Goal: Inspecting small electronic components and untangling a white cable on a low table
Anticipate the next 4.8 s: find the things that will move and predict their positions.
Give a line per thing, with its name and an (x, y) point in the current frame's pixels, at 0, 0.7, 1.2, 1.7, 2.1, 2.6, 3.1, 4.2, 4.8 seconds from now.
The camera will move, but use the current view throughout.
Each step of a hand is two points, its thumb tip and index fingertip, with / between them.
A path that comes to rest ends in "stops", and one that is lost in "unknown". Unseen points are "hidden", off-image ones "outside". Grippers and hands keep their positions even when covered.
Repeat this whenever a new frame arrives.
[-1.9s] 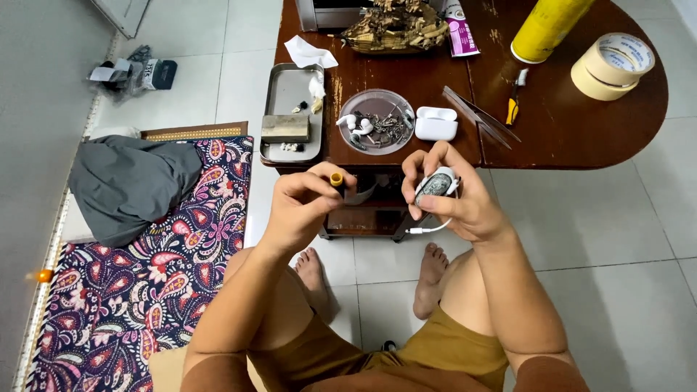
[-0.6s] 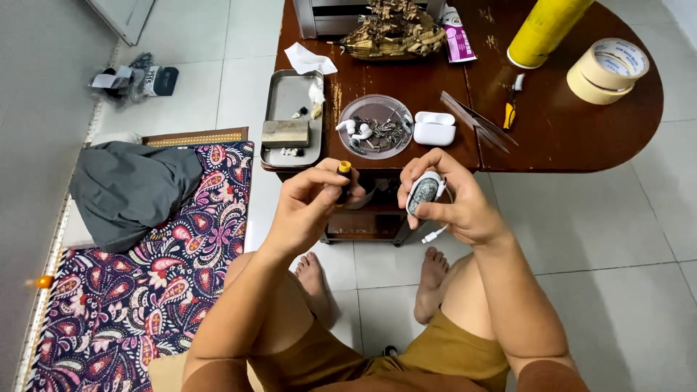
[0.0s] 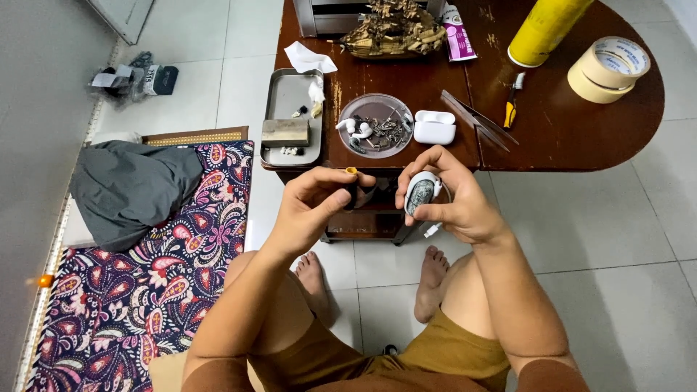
black thread spool with yellow ends: (351, 185) (348, 188) (347, 188) (344, 187) (335, 182) (339, 185) (338, 179) (329, 173) (326, 171)
stone wrapped in white cable: (421, 194) (426, 183) (433, 179) (429, 180) (427, 189) (425, 197) (421, 194) (434, 196) (436, 189)
left hand: (349, 196)/(355, 180) (349, 201)/(352, 190) (352, 206)/(350, 200) (339, 192)/(344, 186) (345, 199)/(341, 185) (337, 191)/(334, 176) (328, 183)/(331, 172) (323, 175)/(318, 166) (320, 174)/(314, 163)
right hand: (413, 211)/(414, 171) (438, 183)/(411, 162) (420, 194)/(416, 164) (421, 185)/(412, 160) (420, 189)/(405, 175) (421, 198)/(402, 196) (418, 211)/(402, 176) (423, 223)/(416, 193) (435, 197)/(416, 179)

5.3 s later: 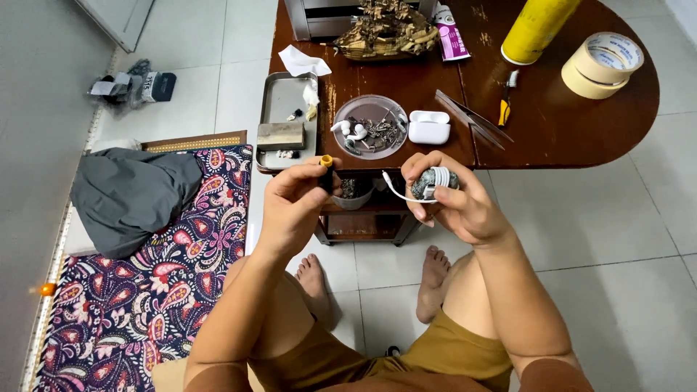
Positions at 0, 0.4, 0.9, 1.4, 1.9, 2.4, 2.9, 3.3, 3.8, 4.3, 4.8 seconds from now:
black thread spool with yellow ends: (327, 174) (328, 175) (325, 175) (330, 178) (326, 176) (329, 174) (339, 183) (336, 182) (333, 176) (336, 177) (346, 184)
stone wrapped in white cable: (435, 184) (434, 184) (429, 183) (434, 182) (437, 185) (435, 184) (444, 178) (442, 176) (440, 171) (438, 167) (437, 165)
left hand: (323, 190)/(321, 172) (326, 190)/(326, 175) (322, 189)/(320, 172) (333, 201)/(328, 186) (330, 199)/(324, 187) (325, 189)/(326, 179) (339, 197)/(337, 181) (340, 203)/(334, 191) (326, 186)/(330, 178) (334, 190)/(335, 177) (347, 203)/(347, 188)
right hand: (437, 187)/(413, 175) (440, 188)/(418, 166) (441, 183)/(415, 168) (448, 185)/(425, 170) (422, 204)/(428, 170) (433, 193)/(426, 168) (428, 192)/(432, 164) (428, 181)/(421, 157) (441, 167)/(421, 149) (445, 163)/(426, 145) (450, 156)/(423, 146)

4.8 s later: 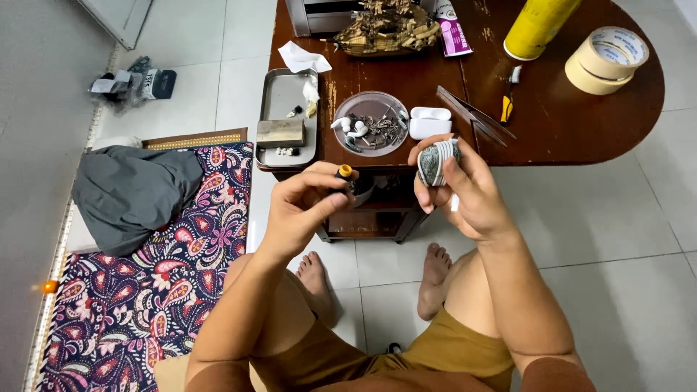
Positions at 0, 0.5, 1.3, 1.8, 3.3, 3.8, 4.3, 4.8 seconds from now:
black thread spool with yellow ends: (345, 182) (329, 168) (314, 160) (313, 160) (314, 179) (300, 165) (280, 159) (274, 162)
stone wrapped in white cable: (438, 162) (432, 166) (447, 168) (456, 160) (470, 151) (464, 144) (466, 138) (479, 135)
left hand: (347, 202)/(347, 186) (324, 176)/(325, 143) (308, 170)/(313, 138) (305, 168)/(313, 139) (325, 184)/(328, 177) (284, 162)/(312, 138) (282, 161)/(293, 145) (254, 159)/(281, 137)
right hand: (451, 153)/(424, 143) (427, 179)/(417, 140) (464, 164)/(427, 157) (475, 162)/(442, 146) (463, 144)/(463, 118) (472, 142)/(462, 106) (466, 143)/(470, 106) (465, 142)/(489, 105)

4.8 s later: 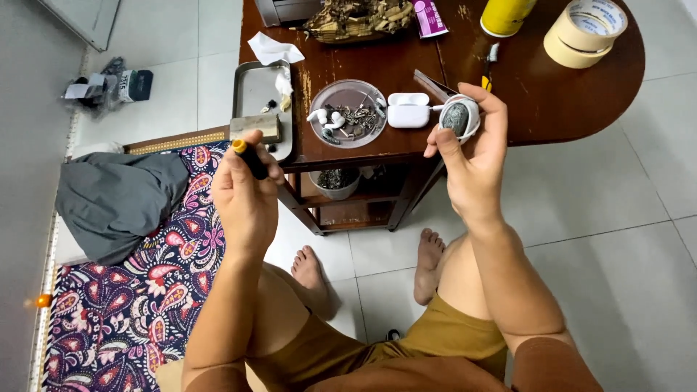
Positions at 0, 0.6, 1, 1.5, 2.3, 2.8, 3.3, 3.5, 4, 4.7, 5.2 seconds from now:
black thread spool with yellow ends: (251, 159) (137, 175) (62, 273) outside (341, 326) (355, 215) (361, 147) (373, 146) (384, 146) (417, 127) (396, 154)
stone wrapped in white cable: (458, 118) (447, 133) (521, 121) (529, 104) (518, 109) stops
left hand: (229, 157)/(256, 132) (106, 185)/(128, 154) outside outside (362, 324)/(359, 312) (374, 222)/(366, 201) (369, 158)/(369, 131) (379, 167)/(375, 127) (375, 161)/(374, 157) (385, 182)/(387, 178) (366, 178)/(360, 172)
right hand: (444, 127)/(467, 86) (430, 139)/(459, 87) (499, 132)/(524, 89) (517, 112)/(536, 82) (518, 133)/(550, 83) (392, 223)/(377, 197) (387, 159)/(391, 137) (398, 151)/(400, 130) (408, 155)/(406, 143) (435, 139)/(450, 118) (419, 172)/(419, 150)

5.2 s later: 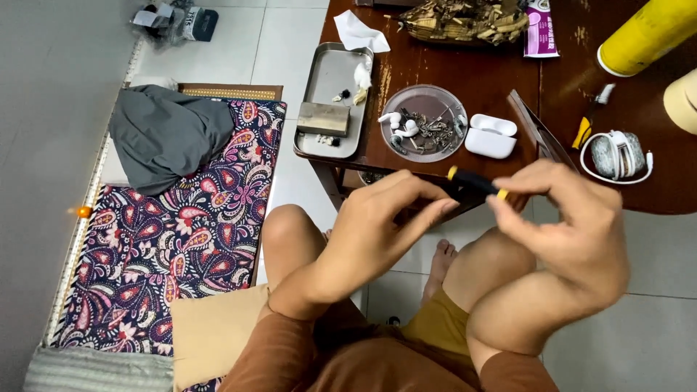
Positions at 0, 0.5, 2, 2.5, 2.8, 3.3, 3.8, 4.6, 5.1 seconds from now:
black thread spool with yellow ends: (477, 183) (477, 266) (521, 255) (487, 173) (481, 212) (478, 177) (481, 177) (482, 169) (493, 154)
left hand: (449, 212)/(443, 204) (449, 237)/(445, 231) (473, 235)/(474, 226) (465, 207)/(466, 198) (461, 198)/(463, 187) (451, 204)/(455, 191) (455, 197)/(452, 189) (460, 192)/(458, 185) (448, 180)/(440, 166)
right hand: (497, 208)/(506, 186) (505, 276)/(503, 262) (544, 254)/(561, 234) (512, 186)/(531, 170) (518, 212)/(516, 188) (495, 200)/(509, 183) (514, 189)/(523, 175) (497, 182)/(506, 172) (520, 169)/(528, 157)

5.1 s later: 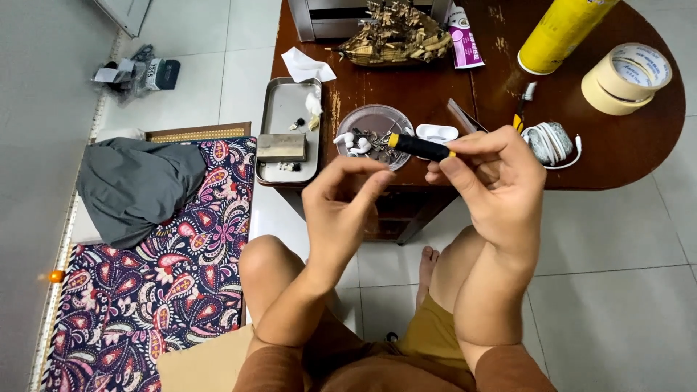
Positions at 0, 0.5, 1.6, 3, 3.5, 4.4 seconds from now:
black thread spool with yellow ends: (421, 148) (398, 177) hidden (328, 95) stops
stone wrapped in white cable: (549, 144) (549, 144) (549, 144) (539, 167) (448, 226) (376, 179)
left hand: (391, 177)/(382, 165) (396, 186)/(387, 165) (313, 314)/(312, 307) (436, 239)/(408, 162) (413, 251)/(439, 204) (356, 200)/(353, 173)
right hand: (449, 158)/(454, 148) (416, 188)/(415, 163) (328, 80)/(340, 78) (519, 179)/(564, 130) (431, 258)/(457, 200) (384, 196)/(372, 156)

